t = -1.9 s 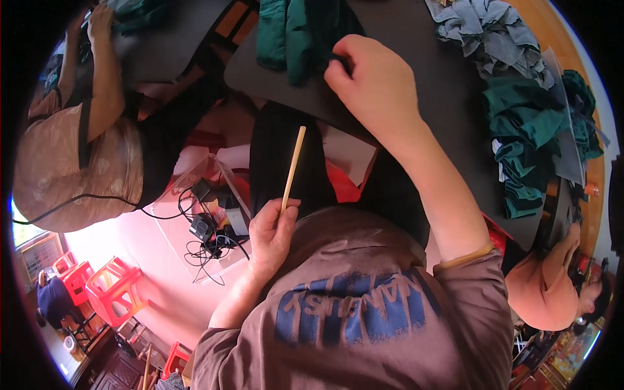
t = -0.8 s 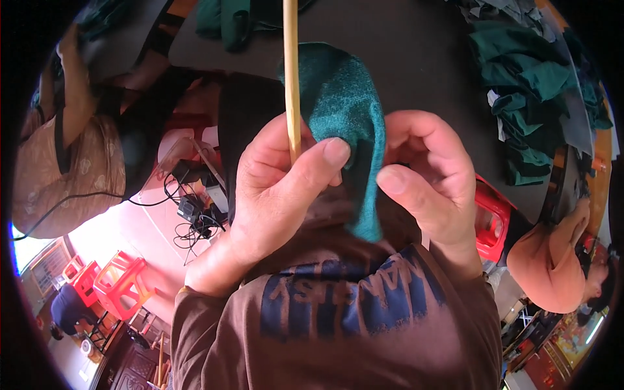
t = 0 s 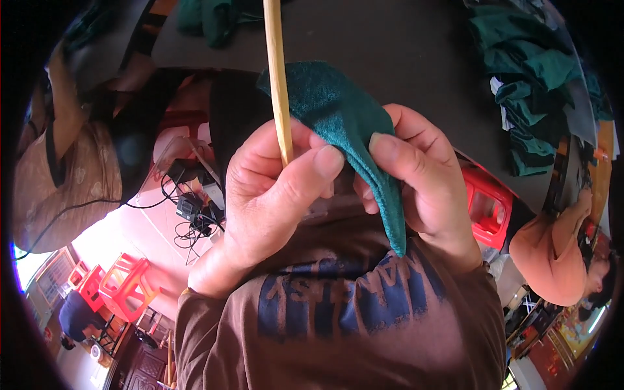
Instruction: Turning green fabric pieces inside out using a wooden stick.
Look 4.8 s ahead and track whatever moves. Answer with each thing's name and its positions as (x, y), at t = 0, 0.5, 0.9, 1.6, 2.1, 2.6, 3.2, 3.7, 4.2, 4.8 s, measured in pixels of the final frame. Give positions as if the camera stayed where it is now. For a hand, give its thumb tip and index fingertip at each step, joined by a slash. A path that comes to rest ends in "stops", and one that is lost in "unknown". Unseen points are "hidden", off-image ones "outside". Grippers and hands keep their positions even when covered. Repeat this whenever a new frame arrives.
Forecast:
wooden stick: (278, 83) (359, 170) (361, 171) (326, 180) (334, 198) (333, 195) (334, 193) (337, 196) (344, 204) (343, 209)
green velvet fabric piece: (349, 132) (431, 111) (442, 112) (374, 120) (396, 147) (402, 151) (415, 156) (401, 153) (407, 167) (417, 174)
left hand: (320, 158)/(325, 158) (311, 217)/(322, 215) (324, 215)/(329, 215) (326, 191)/(341, 207) (338, 208)/(331, 215) (338, 208)/(331, 219) (338, 212)/(338, 218) (337, 210)/(341, 221) (347, 217)/(344, 225) (344, 222)/(341, 227)
right hand: (384, 143)/(361, 136) (465, 89)/(427, 80) (472, 100)/(439, 84) (356, 187)/(363, 178) (402, 162)/(405, 166) (400, 173)/(403, 181) (426, 167)/(422, 170) (385, 180)/(381, 180) (430, 163)/(402, 160) (429, 180)/(398, 163)

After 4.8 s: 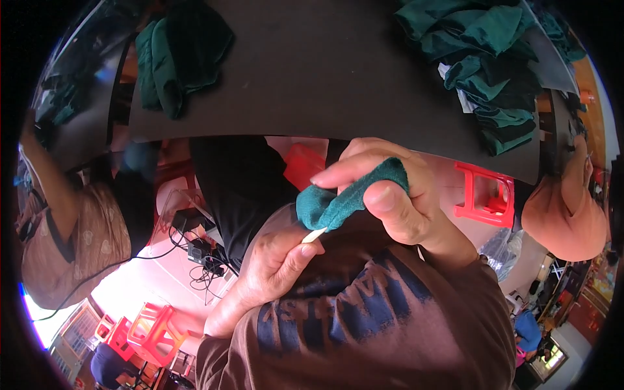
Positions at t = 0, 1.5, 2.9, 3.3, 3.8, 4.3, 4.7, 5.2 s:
wooden stick: (314, 235) (289, 223) (300, 229) (295, 232) (301, 234) (306, 230) (300, 230) (306, 232)
green velvet fabric piece: (349, 197) (301, 168) (332, 185) (324, 182) (333, 194) (341, 188) (328, 189) (340, 189)
left hand: (314, 247)/(318, 250) (285, 227)/(306, 233) (302, 241)/(313, 244) (297, 243)/(312, 248) (305, 244)/(314, 248) (309, 242)/(314, 250) (303, 242)/(314, 249) (312, 243)/(316, 248)
right hand: (357, 201)/(332, 189) (342, 238)/(327, 168) (343, 174)/(329, 160) (333, 195)/(319, 166) (355, 179)/(327, 179) (371, 166)/(340, 156) (354, 181)/(323, 154) (363, 175)/(326, 166)

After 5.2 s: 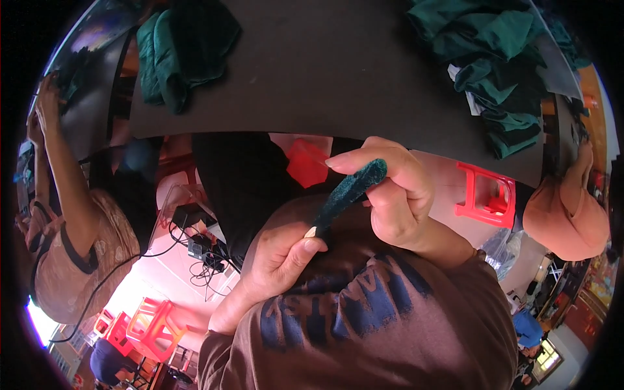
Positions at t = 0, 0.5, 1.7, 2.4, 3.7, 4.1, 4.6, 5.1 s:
wooden stick: (311, 232) (312, 236) (303, 167) (243, 173) (283, 122) (295, 121) (306, 127) (278, 128)
green velvet fabric piece: hidden hidden hidden (187, 49) (295, 186) (300, 187) (303, 197) (311, 206)
left hand: (317, 243)/(321, 248) (320, 247)/(323, 249) (290, 218)/(301, 226) (249, 219)/(269, 224) (307, 205)/(314, 191) (300, 210)/(303, 214) (306, 224)/(299, 222) (306, 221)/(299, 220)
right hand: (372, 177)/(335, 168) (369, 188)/(338, 184) unknown

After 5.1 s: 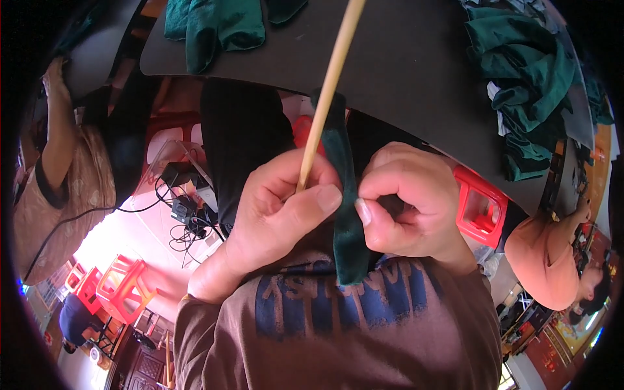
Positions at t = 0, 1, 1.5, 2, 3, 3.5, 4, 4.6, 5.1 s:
wooden stick: (328, 93) (273, 106) (215, 94) (284, 101) (283, 100) (369, 115) (365, 145) (305, 76) (325, 92)
green velvet fabric piece: (344, 185) (324, 179) (355, 138) (338, 145) (334, 153) (341, 124) (418, 76) (374, 107) (355, 132)
left hand: (336, 201)/(328, 199) (294, 213)/(316, 176) (300, 186)/(291, 179) (326, 191)/(322, 173) (320, 188)/(319, 188) (331, 202)/(335, 210) (331, 199)/(333, 214) (322, 173)/(330, 169) (338, 173)/(342, 171)
right hand: (359, 206)/(370, 199) (358, 154)/(348, 162) (354, 184)/(371, 164) (351, 199)/(351, 171) (351, 189)/(353, 177) (370, 163)/(376, 154) (426, 110)/(437, 108) (410, 140)/(412, 134) (365, 179)/(368, 171)

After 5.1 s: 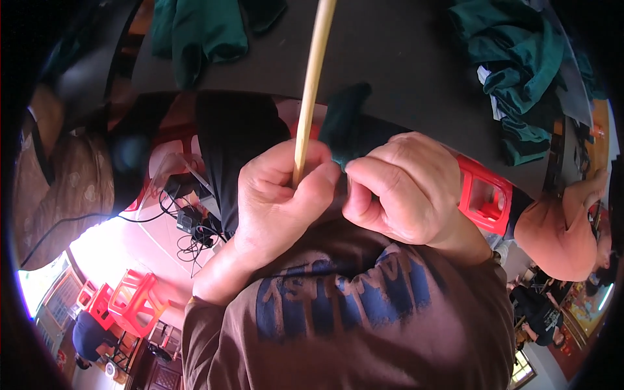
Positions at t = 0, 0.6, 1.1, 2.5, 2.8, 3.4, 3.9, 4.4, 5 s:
wooden stick: (310, 93) (270, 99) (343, 99) (359, 152) (359, 157) (304, 91) (279, 104) (230, 129) (226, 108)
green velvet fabric piece: (343, 129) (323, 135) (344, 113) (407, 90) (408, 92) (381, 104) (308, 123) (283, 166) (360, 113)
left hand: (330, 171)/(334, 169) (319, 171)/(319, 171) (338, 187)/(342, 190) (321, 202)/(330, 224) (324, 208)/(331, 224) (307, 177)/(319, 185) (312, 170)/(322, 135) (265, 176)/(280, 146) (247, 172)/(282, 152)
right hand: (357, 174)/(359, 166) (344, 182)/(348, 171) (365, 147)/(382, 141) (408, 117)/(424, 115) (409, 117)/(426, 116) (415, 129)/(420, 120) (355, 161)/(360, 169) (353, 181)/(359, 174) (386, 144)/(398, 139)

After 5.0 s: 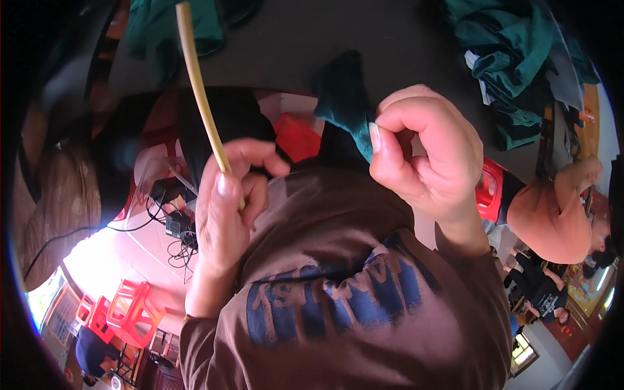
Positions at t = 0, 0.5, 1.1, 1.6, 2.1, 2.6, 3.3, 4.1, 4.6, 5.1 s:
wooden stick: (203, 105) (342, 121) (346, 119) (336, 124) (331, 173) (338, 179) (338, 185) (336, 187) (331, 195) (330, 196)
green velvet fabric piece: (346, 102) (357, 40) (357, 43) (362, 54) (396, 91) (415, 108) (415, 118) (420, 129) (411, 147) (404, 144)
left hand: (227, 173)/(264, 149) (307, 177)/(319, 180) (316, 168)/(327, 182) (326, 138)/(349, 163) (319, 187)/(345, 218) (336, 193)/(338, 213) (340, 204)/(338, 216) (341, 203)/(338, 213) (336, 209)/(339, 216) (335, 208)/(335, 220)
right hand: (375, 135)/(388, 129) (391, 83)/(397, 77) (393, 84)/(403, 75) (355, 130)/(369, 117) (418, 96)/(380, 87) (430, 121)/(399, 134) (449, 121)/(408, 96) (436, 147)/(414, 134) (428, 150)/(405, 157) (404, 159)/(395, 163)

